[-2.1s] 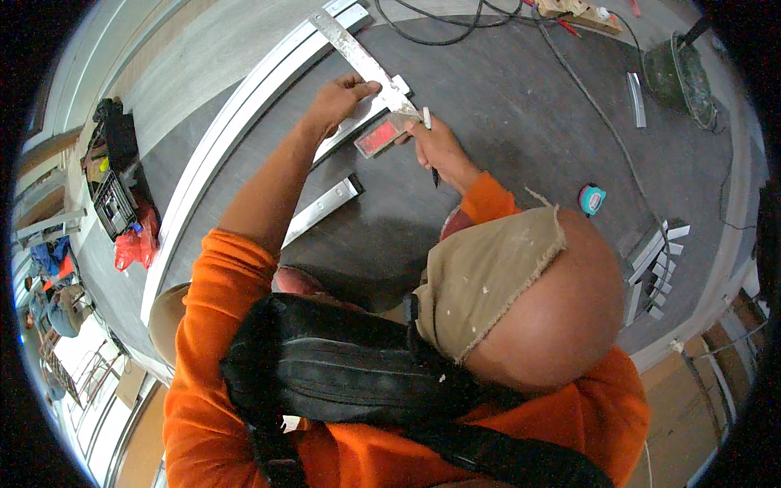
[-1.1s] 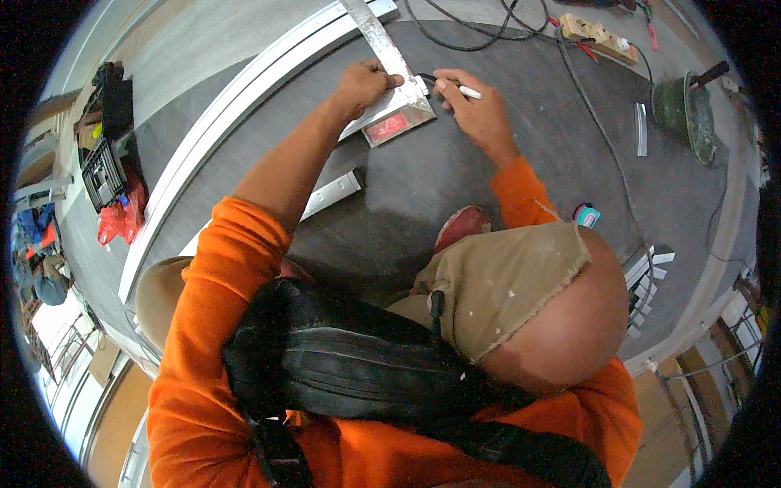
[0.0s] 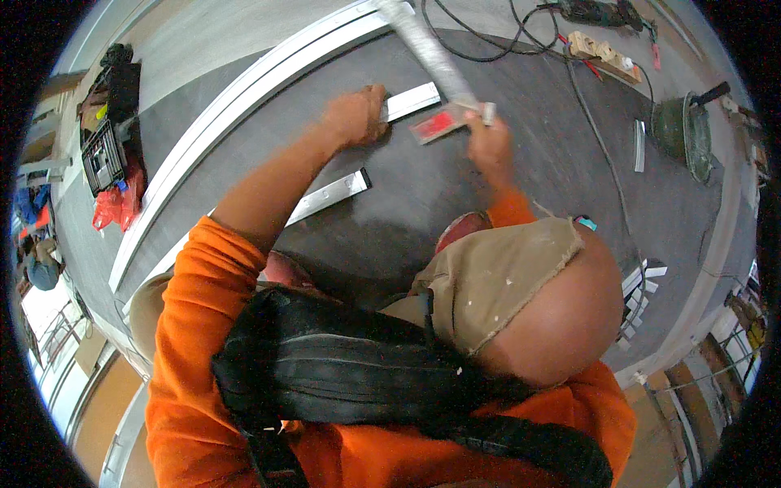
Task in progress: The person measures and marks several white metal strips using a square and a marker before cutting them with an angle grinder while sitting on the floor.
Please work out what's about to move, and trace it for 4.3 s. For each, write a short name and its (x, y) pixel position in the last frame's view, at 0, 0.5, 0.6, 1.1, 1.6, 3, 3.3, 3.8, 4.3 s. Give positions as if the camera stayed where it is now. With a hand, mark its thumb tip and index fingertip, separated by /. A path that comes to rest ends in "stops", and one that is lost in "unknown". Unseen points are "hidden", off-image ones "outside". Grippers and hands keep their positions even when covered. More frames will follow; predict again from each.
metal try square with red label: (447, 76) (548, 80) (545, 79) (534, 82) (445, 71) (432, 77) (431, 75) stops
black marker with white cap: (488, 120) (551, 155) (549, 155) (540, 157) (483, 152) (481, 151) (499, 117) (487, 131) (473, 138)
long white metal strip: (320, 131) (301, 165) (300, 166) (371, 171) stops
long white metal strip: (228, 107) (228, 107) (228, 107) (228, 107) (316, 133) (244, 185) (245, 187) (245, 188) (235, 192)
left hand: (381, 124)/(378, 100) (385, 133)/(387, 114) (382, 134)/(387, 116) (316, 140)/(322, 123) (356, 114)/(351, 88) (439, 100)/(428, 101) (441, 98)/(429, 97) (441, 95)/(428, 96) (432, 101)/(421, 99)
right hand: (470, 113)/(469, 115) (551, 126)/(542, 131) (549, 126)/(539, 131) (540, 126)/(530, 130) (473, 126)/(464, 124) (479, 130)/(472, 138) (496, 111)/(488, 106) (478, 127)/(476, 119) (465, 135)/(463, 140)

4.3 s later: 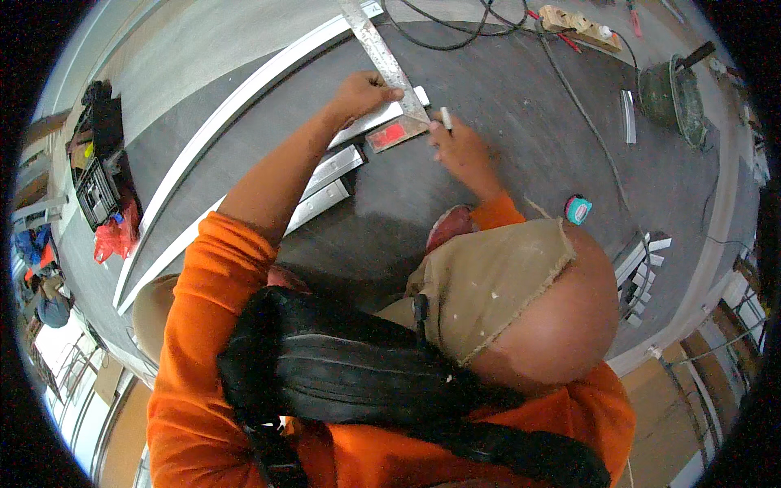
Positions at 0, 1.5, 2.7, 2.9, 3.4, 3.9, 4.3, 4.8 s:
metal try square with red label: (390, 71) (391, 73) (391, 63) (391, 62) (390, 63) (387, 73) (483, 72) (386, 82)
black marker with white cap: (447, 127) (430, 143) (447, 92) (443, 92) (455, 107) (433, 139) (498, 136) (429, 144)
long white metal strip: (214, 211) (346, 132) (344, 130) (343, 131) (343, 131) (327, 137) (212, 214) (318, 144)
left hand: (400, 96)/(389, 95) (396, 87)/(390, 86) (397, 84)/(384, 82) (399, 84)/(386, 83) (400, 84)/(386, 84) (382, 102)/(375, 91) (376, 122)/(372, 93) (377, 112)/(375, 89)
right hand: (437, 125)/(437, 130) (417, 120)/(403, 124) (437, 90)/(434, 79) (432, 92)/(430, 83) (444, 102)/(437, 94) (420, 121)/(415, 128) (490, 114)/(483, 121) (414, 127)/(408, 130)

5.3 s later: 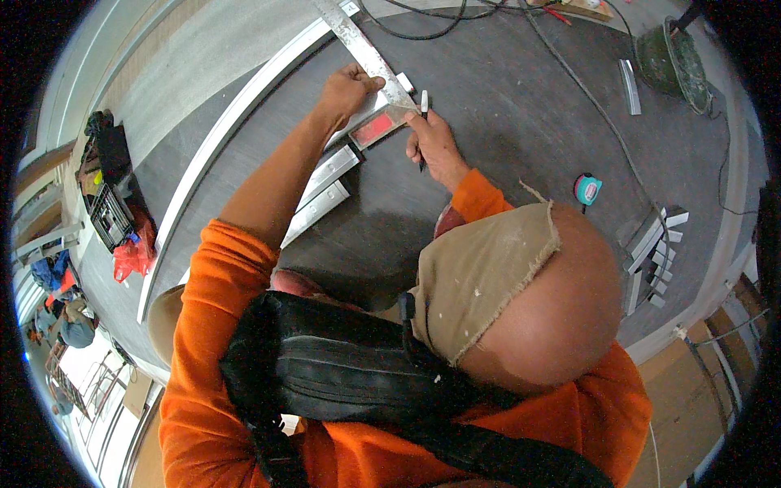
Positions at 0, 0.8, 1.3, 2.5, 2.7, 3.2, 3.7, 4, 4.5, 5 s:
metal try square with red label: (375, 67) (376, 64) (379, 60) (434, 62) (436, 56) (376, 66) (377, 60) stops
black marker with white cap: (423, 129) (433, 127) (446, 79) (470, 118) (471, 114) (428, 124) (426, 120) (441, 110) (425, 65) (452, 82)
long white metal strip: (338, 133) (333, 132) (329, 134) (368, 105) (364, 96) (326, 138) (342, 125) (336, 125) (330, 128) (329, 130)
left hand: (382, 80)/(377, 79) (388, 79)/(379, 81) (388, 78)/(380, 81) (365, 122)/(360, 94) (361, 117)/(352, 90) (378, 83)/(372, 79) (384, 68)/(382, 69) (385, 72)/(378, 73) stops
right hand: (409, 114)/(403, 118) (419, 107)/(410, 115) (435, 74)/(430, 71) (458, 102)/(448, 104) (460, 98)/(448, 101) (413, 110)/(403, 115) (412, 102)/(401, 106) (434, 94)/(430, 97) (419, 66)/(414, 58) (442, 77)/(439, 82)

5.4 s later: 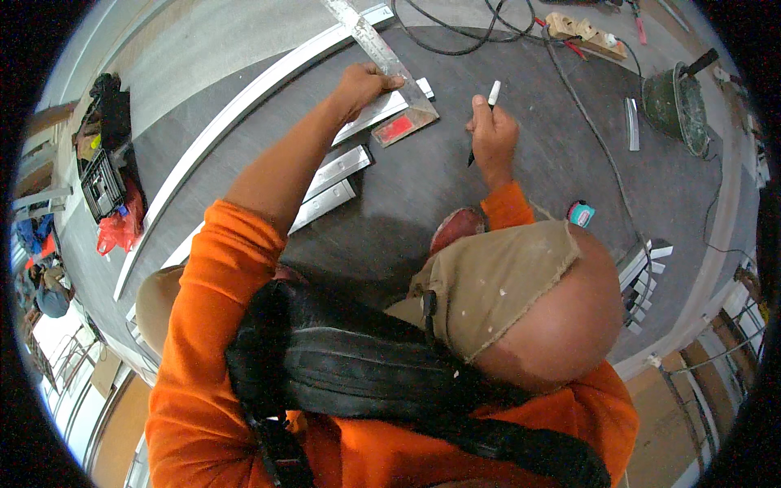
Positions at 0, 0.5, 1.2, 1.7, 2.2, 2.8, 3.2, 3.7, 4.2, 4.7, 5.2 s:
metal try square with red label: (390, 66) (432, 68) (468, 55) (409, 61) (409, 58) (407, 57) (409, 54) (410, 58) (412, 58) (414, 56) (423, 69)
black marker with white cap: (484, 122) (474, 122) (489, 125) (441, 123) (439, 119) (467, 106) (454, 76) (460, 97) (456, 81) (477, 105) (458, 129)
long white metal strip: (350, 129) (375, 117) (353, 136) stops
long white metal strip: (226, 116) (226, 116) (214, 120) (226, 159) (230, 158) (228, 161) (230, 158) (230, 159) (234, 157) (232, 156) (214, 174)
left hand: (405, 81)/(393, 88) (422, 86)/(401, 71) (329, 61)/(327, 34) (406, 76)/(402, 73) (409, 67)/(408, 67) (411, 68)/(402, 71) (411, 70)/(399, 75) (411, 68)/(402, 71) (413, 67)/(401, 71) (412, 67)/(400, 71) (384, 107)/(387, 80)
right hand: (473, 100)/(469, 116) (461, 116)/(453, 119) (485, 110)/(475, 110) (431, 108)/(421, 110) (428, 101)/(418, 106) (470, 89)/(461, 94) (450, 75)/(450, 65) (454, 94)/(450, 85) (450, 80)/(447, 71) (456, 97)/(457, 104) (441, 110)/(434, 110)

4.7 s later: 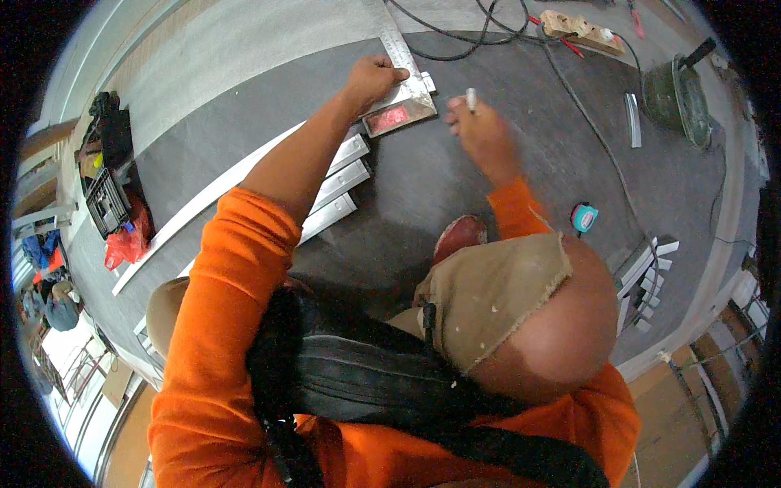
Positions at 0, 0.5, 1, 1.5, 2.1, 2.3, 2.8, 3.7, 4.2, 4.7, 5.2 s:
metal try square with red label: (404, 63) (413, 77) (396, 75) (395, 66) (396, 64) (396, 65) (393, 65) (393, 63) (391, 62) (426, 64) (400, 70)
black marker with white cap: (470, 110) (453, 136) (429, 137) (427, 132) (428, 131) (428, 131) (442, 119) (466, 93) (438, 123) (454, 118) (436, 139)
long white metal strip: (229, 178) (212, 197) (205, 201) (217, 188) (220, 185) (220, 185) (220, 187) (220, 188) (221, 186) (214, 193) (233, 175)
left hand: (403, 75)/(391, 80) (378, 118)/(379, 90) (393, 88)/(391, 78) (396, 74)/(391, 70) (398, 74)/(398, 69) (399, 75)/(397, 70) (397, 75)/(393, 72) (398, 73)/(389, 74) (394, 70)/(381, 74) (372, 107)/(368, 82) (374, 108)/(373, 67)
right hand: (449, 103)/(450, 110) (434, 118)/(428, 118) (415, 115)/(406, 118) (416, 107)/(406, 110) (417, 106)/(405, 109) (417, 107)/(406, 109) (441, 99)/(439, 108) (457, 86)/(455, 95) (435, 98)/(431, 111) (439, 96)/(439, 104) (420, 113)/(417, 125)

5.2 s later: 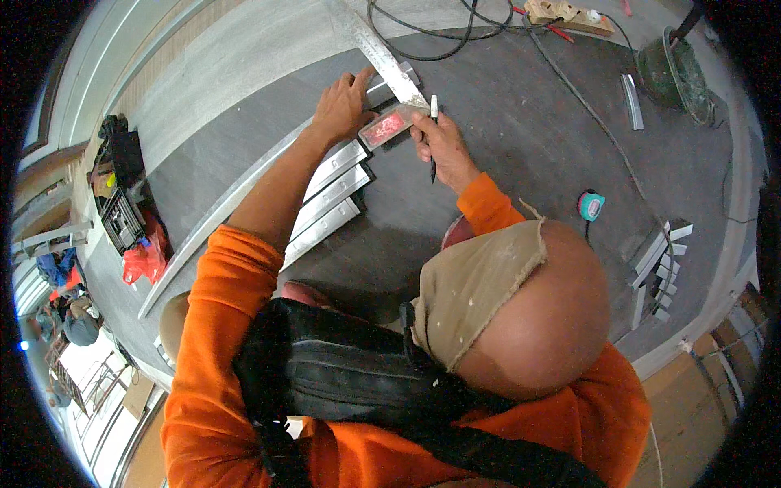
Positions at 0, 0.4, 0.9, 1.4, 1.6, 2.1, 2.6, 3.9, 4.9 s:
black marker with white cap: (434, 138) (431, 136) (428, 134) (433, 133) (465, 99) (441, 79) (448, 84) (435, 127) (430, 122)
long white metal strip: (242, 185) (335, 132) (202, 239) (209, 232) (219, 216) (225, 211) (227, 211) (211, 228) (208, 232)
left hand: (373, 112)/(369, 73) (384, 78)/(384, 79) (393, 77)/(391, 68) (393, 76)/(390, 68) (393, 76)/(389, 71) (398, 74)/(393, 69) (398, 75)/(391, 72) (381, 100)/(372, 80) (392, 72)/(388, 68)
right hand: (416, 114)/(415, 125) (411, 117)/(411, 130) (409, 111)/(402, 118) (417, 109)/(412, 121) (453, 79)/(446, 92) (431, 75)/(426, 70) (436, 81)/(431, 79) (420, 111)/(416, 115) (415, 103)/(410, 111)

